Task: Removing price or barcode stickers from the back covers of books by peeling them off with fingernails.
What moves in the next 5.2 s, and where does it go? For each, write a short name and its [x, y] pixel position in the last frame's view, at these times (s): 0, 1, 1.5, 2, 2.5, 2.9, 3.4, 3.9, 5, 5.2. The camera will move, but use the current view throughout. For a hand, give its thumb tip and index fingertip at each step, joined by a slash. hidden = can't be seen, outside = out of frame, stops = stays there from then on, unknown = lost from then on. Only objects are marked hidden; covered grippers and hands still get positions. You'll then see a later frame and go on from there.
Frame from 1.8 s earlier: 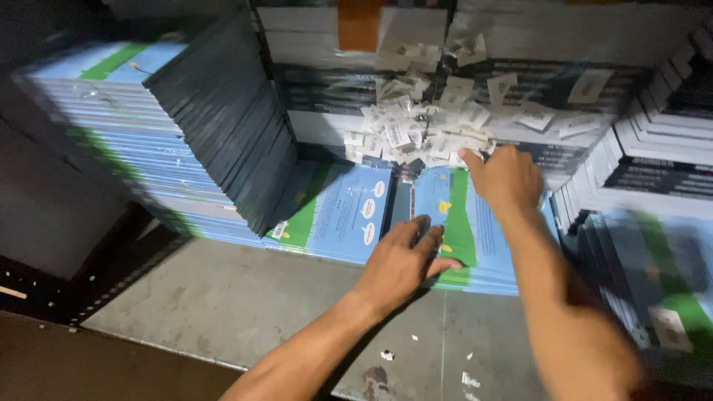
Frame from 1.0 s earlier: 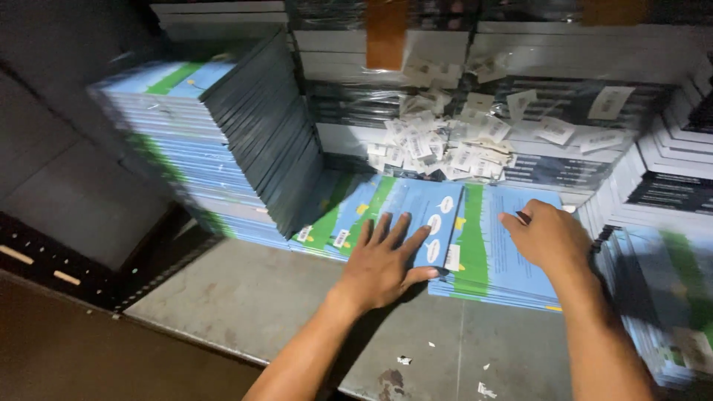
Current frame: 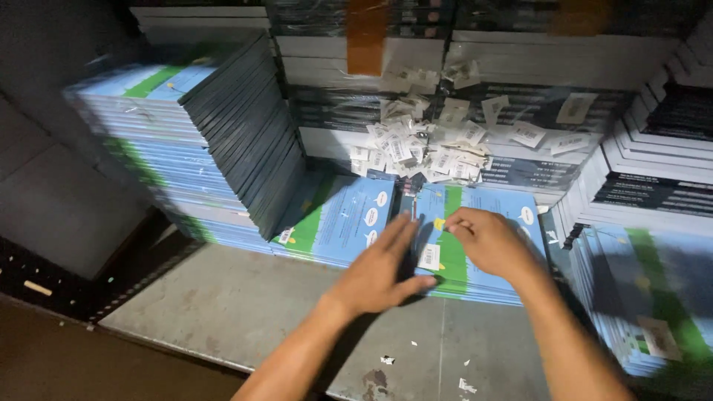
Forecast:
small dark scraper blade: [483, 226] [457, 243] [442, 239] [445, 241] [444, 241] [444, 239] [446, 238] [452, 235] [443, 240] [442, 238]
left hand: [435, 280]/[416, 223] [449, 280]/[416, 230] stops
right hand: [456, 228]/[447, 228] [470, 245]/[461, 238] [445, 239]/[438, 239] [444, 243]/[436, 241] [449, 246]/[440, 245] [448, 243]/[437, 239] [442, 243]/[441, 243] [433, 241]/[442, 231] [438, 238]/[443, 248] [438, 240]/[443, 249]

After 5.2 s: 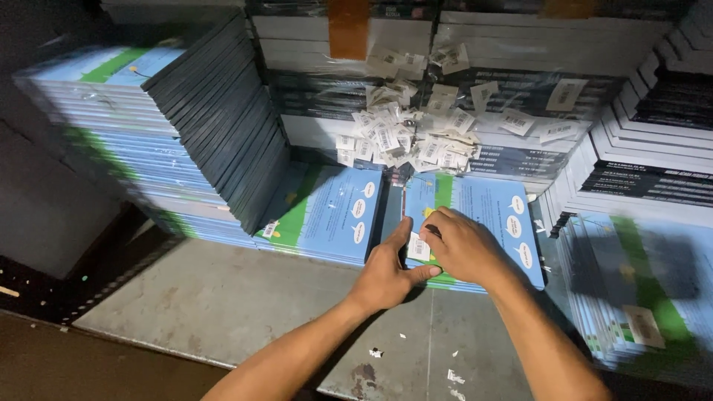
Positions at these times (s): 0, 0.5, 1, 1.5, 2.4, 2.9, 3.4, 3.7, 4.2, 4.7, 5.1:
small dark scraper blade: [432, 229] [435, 230] [435, 232] [437, 232] [437, 241] [438, 242] stops
right hand: [428, 232]/[433, 240] [429, 233]/[432, 239] [429, 236]/[432, 242] [429, 237]/[427, 235] [422, 245]/[422, 235] [423, 243]/[421, 249] [425, 243]/[418, 246] [425, 247]/[419, 251] [430, 249]/[431, 247] [431, 251]/[437, 254] [429, 249]/[431, 248]

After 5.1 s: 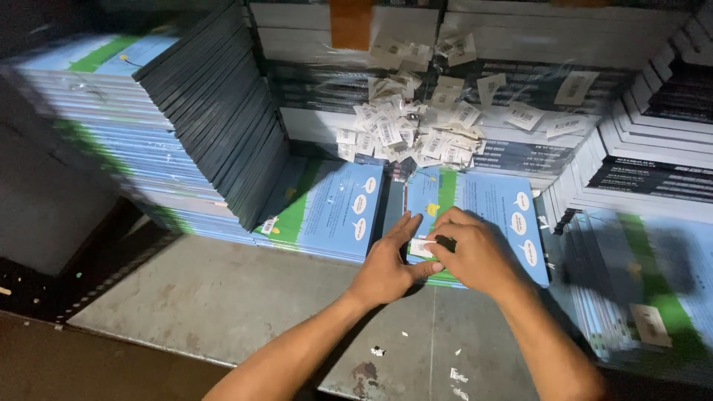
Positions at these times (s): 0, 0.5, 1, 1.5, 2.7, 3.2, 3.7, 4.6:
small dark scraper blade: [443, 242] [443, 246] [441, 247] [444, 251] [441, 245] [443, 244] [461, 233] [458, 234]
left hand: [447, 268]/[420, 217] [445, 267]/[419, 217] [446, 267]/[419, 216] [445, 267]/[419, 217] [447, 267]/[422, 218] [449, 267]/[423, 217] [426, 248]/[428, 247] [424, 240]/[422, 247]
right hand: [432, 246]/[433, 245] [427, 248]/[428, 215] [433, 251]/[433, 249] [434, 254]/[439, 257] [425, 247]/[419, 247] [428, 249]/[421, 234] [457, 236]/[442, 229] [453, 236]/[441, 233]

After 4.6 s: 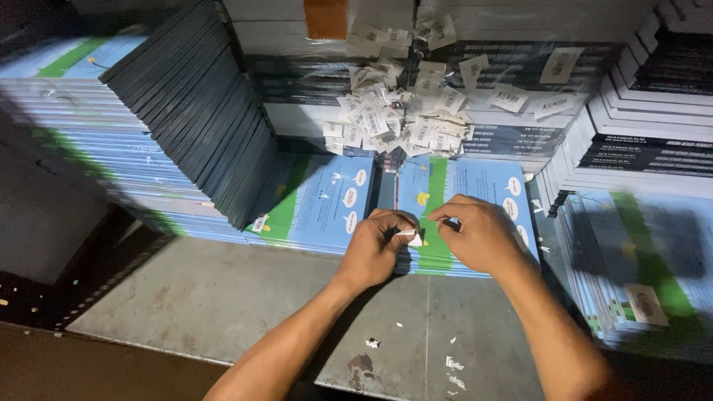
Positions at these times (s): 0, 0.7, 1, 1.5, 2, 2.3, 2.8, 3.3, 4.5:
right hand: [445, 225]/[433, 223] [443, 225]/[433, 225] [444, 226]/[434, 227] [444, 224]/[435, 226] [444, 224]/[433, 226] [443, 225]/[433, 227] [444, 227]/[434, 229] [444, 227]/[436, 232] [440, 228]/[444, 235]

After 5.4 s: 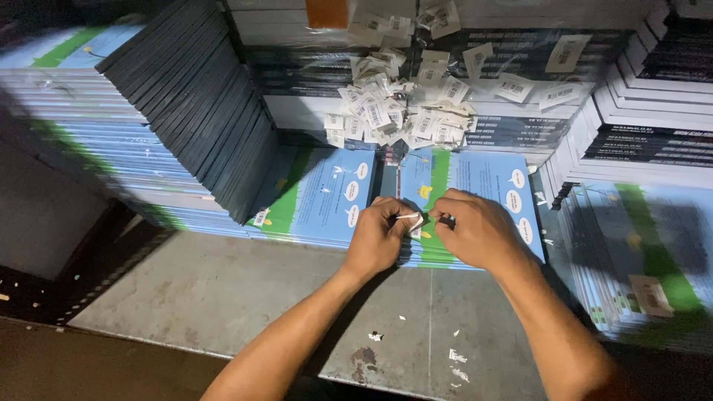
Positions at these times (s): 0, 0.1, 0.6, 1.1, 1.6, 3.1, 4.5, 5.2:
blue book with green stripe: [468, 202] [468, 202] [468, 202] [468, 202] [468, 202] [317, 195] [316, 189] [316, 189]
white barcode sticker: [413, 219] [414, 219] [415, 219] [420, 206] [449, 129] hidden hidden hidden
small dark scraper blade: [447, 222] [447, 222] [451, 219] [453, 206] [464, 130] [455, 195] [460, 212] [460, 212]
left hand: [420, 216]/[415, 223] [419, 216]/[415, 224] [419, 215]/[417, 221] [425, 223]/[408, 182] [439, 253]/[420, 209] [385, 239]/[362, 197] [450, 258]/[423, 201] [449, 253]/[423, 196]
right hand: [440, 222]/[447, 229] [441, 222]/[447, 230] [439, 220]/[434, 217] [432, 205]/[428, 206] [448, 134]/[455, 151] [431, 193]/[453, 182] [450, 213]/[441, 222] [441, 217]/[436, 222]

